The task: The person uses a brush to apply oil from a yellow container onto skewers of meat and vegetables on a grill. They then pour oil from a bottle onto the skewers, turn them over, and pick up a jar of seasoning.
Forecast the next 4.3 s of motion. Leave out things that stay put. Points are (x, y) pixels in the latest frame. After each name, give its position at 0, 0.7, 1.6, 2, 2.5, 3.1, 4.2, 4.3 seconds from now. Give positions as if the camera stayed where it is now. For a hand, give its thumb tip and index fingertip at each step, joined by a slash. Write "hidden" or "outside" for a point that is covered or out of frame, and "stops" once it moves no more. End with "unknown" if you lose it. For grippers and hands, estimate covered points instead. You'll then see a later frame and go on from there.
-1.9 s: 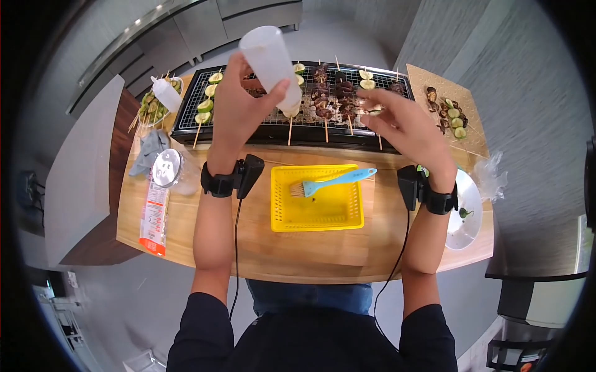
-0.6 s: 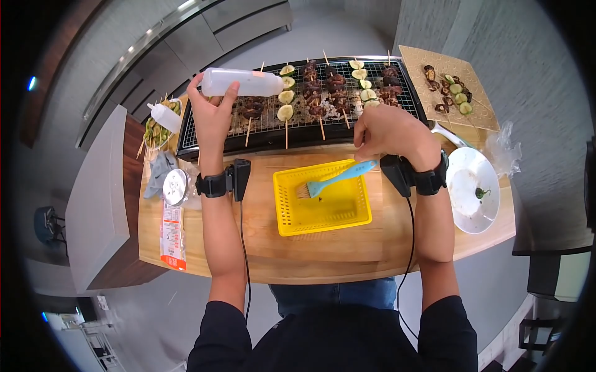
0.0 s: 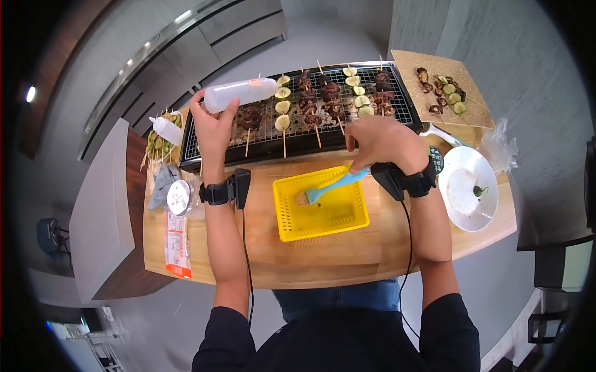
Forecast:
translucent squeeze bottle, nearly empty: (241, 94) (222, 93) (214, 97) (213, 97) (213, 101) (215, 106) (196, 109) (198, 108)
left hand: (236, 100)/(207, 91) (220, 100)/(193, 92) (206, 95)/(183, 85) (203, 95)/(181, 84) (201, 95)/(178, 85) (201, 95)/(181, 86) (188, 99)/(165, 92) (196, 98)/(170, 89)
right hand: (359, 170)/(358, 150) (357, 171)/(356, 147) (354, 169)/(355, 147) (352, 167)/(353, 145) (352, 166)/(352, 144) (351, 164)/(351, 143) (349, 159)/(350, 139) (346, 156)/(348, 135)

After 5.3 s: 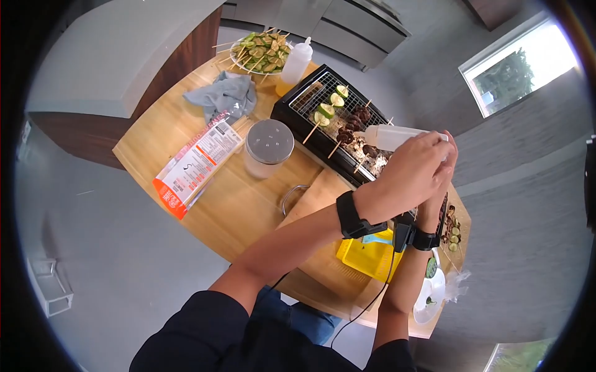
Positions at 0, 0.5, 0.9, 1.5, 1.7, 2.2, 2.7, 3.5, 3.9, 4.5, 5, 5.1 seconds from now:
translucent squeeze bottle, nearly empty: (399, 139) (397, 147) (405, 144) (422, 168) (427, 158) (379, 91) (381, 90) (360, 76) (356, 78) (355, 83) (353, 87) (354, 88)
left hand: (445, 169)/(448, 150) (442, 178)/(442, 173) (414, 192)/(407, 185) (407, 181)/(425, 151) (417, 183)/(430, 149) (389, 101)/(377, 66) (387, 102)/(375, 68) (365, 84)/(355, 54) (363, 85)/(351, 53) (363, 89)/(352, 58) (366, 94)/(353, 59) (365, 94)/(354, 62)
right hand: (424, 150)/(445, 134) (418, 163)/(434, 144) (421, 150)/(441, 134) (421, 180)/(441, 159) (436, 187)/(456, 163) (407, 228)/(405, 222) (402, 229)/(395, 227) stops

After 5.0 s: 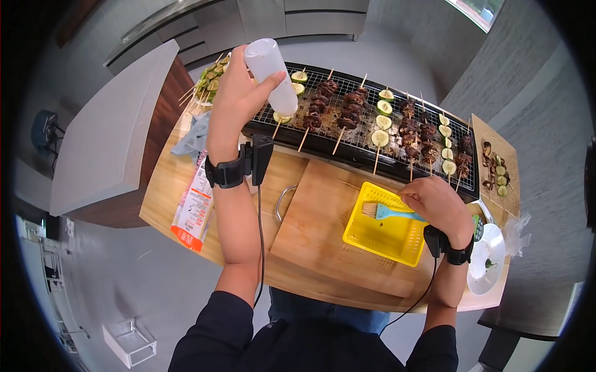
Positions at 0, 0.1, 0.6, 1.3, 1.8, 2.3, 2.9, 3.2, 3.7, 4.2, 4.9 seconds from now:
translucent squeeze bottle, nearly empty: (271, 76) (271, 77) (274, 77) (291, 75) (295, 72) (297, 70) (297, 65) (298, 65) (300, 66) (299, 64) (306, 63)
left hand: (284, 75)/(258, 51) (282, 75)/(257, 53) (287, 73)/(261, 50) (306, 73)/(281, 48) (308, 73)/(285, 48) (310, 71)/(284, 47) (312, 69)/(282, 43) (312, 71)/(281, 44) (311, 72)/(281, 47) (309, 69)/(278, 44) (316, 70)/(285, 46)

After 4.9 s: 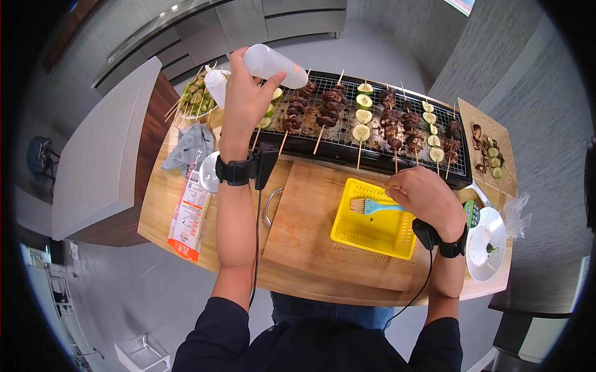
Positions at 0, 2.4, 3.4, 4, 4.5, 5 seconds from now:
translucent squeeze bottle, nearly empty: (276, 67) (272, 74) (270, 80) (265, 83) (267, 90) (283, 78)
left hand: (285, 72)/(254, 53) (279, 77)/(249, 51) (277, 85)/(250, 54) (273, 85)/(245, 55) (277, 91)/(248, 59) (293, 81)/(261, 47)

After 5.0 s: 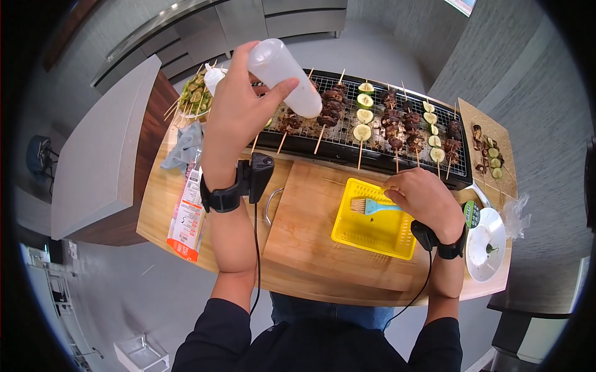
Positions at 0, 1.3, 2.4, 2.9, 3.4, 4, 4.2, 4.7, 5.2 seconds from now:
translucent squeeze bottle, nearly empty: (285, 77) (305, 72) (306, 69) (306, 69) (312, 68) (323, 68) (386, 103) (420, 127) (445, 129)
left hand: (295, 80)/(263, 46) (314, 78)/(284, 46) (314, 74)/(284, 45) (313, 77)/(286, 51) (316, 77)/(292, 53) (336, 84)/(313, 44) (385, 129)/(381, 69) (391, 138)/(394, 103) (384, 171)/(388, 157)

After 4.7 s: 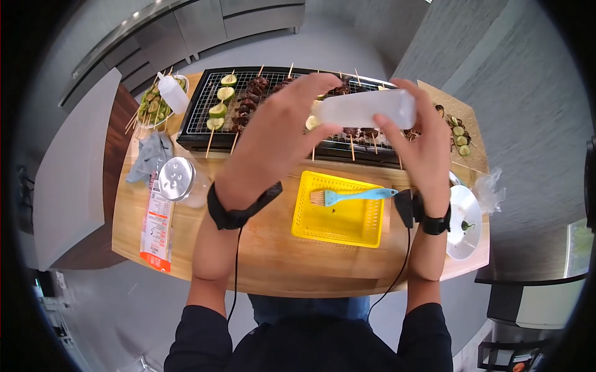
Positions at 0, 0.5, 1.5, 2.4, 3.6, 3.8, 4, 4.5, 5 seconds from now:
translucent squeeze bottle, nearly empty: (365, 109) (397, 109) (392, 104) (394, 97) (403, 97) (403, 98) (404, 97) (407, 99) (411, 105)
meat skewer: (350, 131) (350, 131) (350, 131) (350, 131) (352, 112) (352, 112) (352, 111) (349, 108) (346, 108)
left hand: (335, 124)/(334, 87) (337, 159)/(340, 144) (351, 174)/(346, 156) (350, 173)/(348, 155) (351, 171)/(347, 152) (348, 169)/(346, 151) (346, 167)/(347, 149) (342, 161)/(345, 147) (344, 156)/(344, 152)
right hand: (376, 120)/(395, 85) (417, 103)/(430, 83) (407, 108)/(423, 83) (410, 107)/(422, 82) (417, 107)/(429, 83) (417, 108)/(429, 84) (421, 107)/(432, 84) (424, 108)/(437, 85) (430, 110)/(441, 86)

